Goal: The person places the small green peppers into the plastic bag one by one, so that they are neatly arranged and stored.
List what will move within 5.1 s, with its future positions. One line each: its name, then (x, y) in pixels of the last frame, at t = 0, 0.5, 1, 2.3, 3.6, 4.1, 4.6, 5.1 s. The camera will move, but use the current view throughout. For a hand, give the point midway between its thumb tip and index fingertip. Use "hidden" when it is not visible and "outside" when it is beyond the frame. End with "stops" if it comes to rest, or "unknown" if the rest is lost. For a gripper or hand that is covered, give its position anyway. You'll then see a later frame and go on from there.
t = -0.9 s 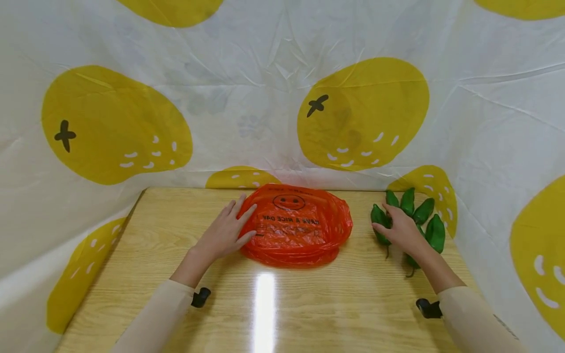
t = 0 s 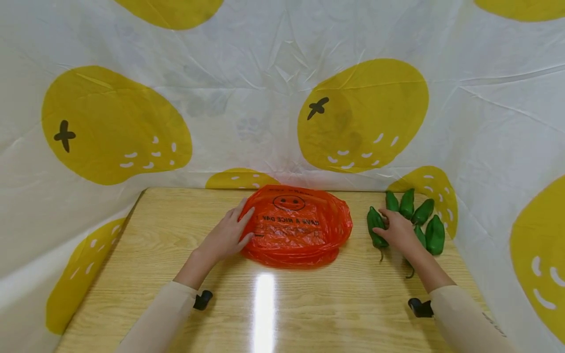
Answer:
small green pepper: (376, 227) (373, 228) (371, 230) (374, 229) (367, 199) (350, 202) (332, 204) (315, 207)
right hand: (383, 220) (378, 222) (376, 224) (379, 223) (375, 192) (356, 195) (334, 199) (317, 203)

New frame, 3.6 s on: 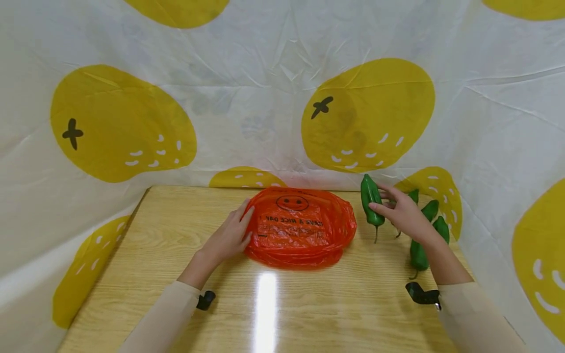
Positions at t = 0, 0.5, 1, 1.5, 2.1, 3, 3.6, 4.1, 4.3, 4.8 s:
small green pepper: (372, 200) (354, 203) (336, 205) (319, 207) (301, 211) (278, 217) (275, 216) (270, 217) (268, 217) (264, 220)
right hand: (380, 193) (360, 196) (338, 199) (320, 203) (303, 208) (280, 213) (279, 213) (275, 215) stops

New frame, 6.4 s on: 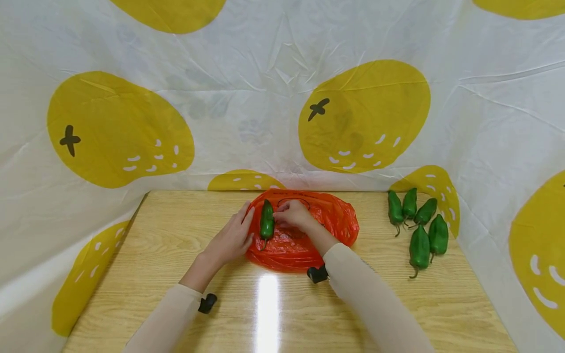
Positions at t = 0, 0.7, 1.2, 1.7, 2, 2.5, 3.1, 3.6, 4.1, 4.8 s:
right hand: (280, 215) (293, 213) (326, 208) (375, 203) (399, 208) (423, 217) (435, 232) (434, 237) (430, 241) (429, 244)

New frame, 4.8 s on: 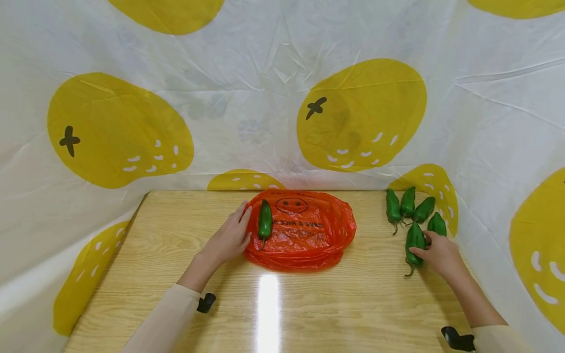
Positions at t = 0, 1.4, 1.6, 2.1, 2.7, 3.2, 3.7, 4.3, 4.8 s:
small green pepper: (415, 245) (417, 239) (416, 234) (400, 216) (370, 196) (337, 196) (316, 202) (299, 213) (286, 216)
right hand: (426, 242) (428, 236) (426, 231) (409, 212) (379, 193) (344, 194) (320, 201) (303, 212) (291, 216)

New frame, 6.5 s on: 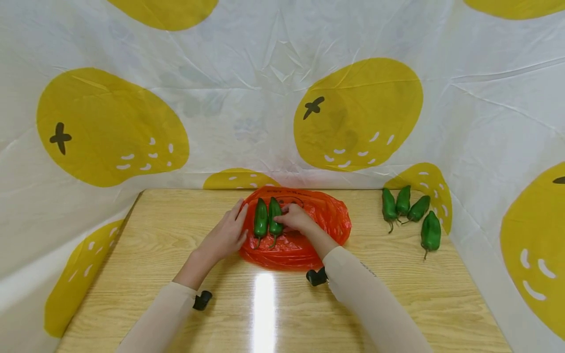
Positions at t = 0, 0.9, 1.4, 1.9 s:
right hand: (282, 216) (282, 214) (286, 210) (297, 207)

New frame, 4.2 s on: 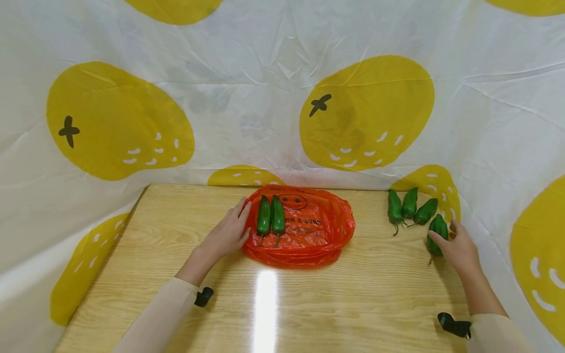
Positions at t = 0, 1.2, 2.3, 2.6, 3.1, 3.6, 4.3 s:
small green pepper: (437, 235) (437, 236) (433, 219) (429, 210) (409, 196) (385, 190) (343, 196)
right hand: (453, 225) (451, 235) (446, 218) (441, 209) (419, 196) (394, 189) (350, 197)

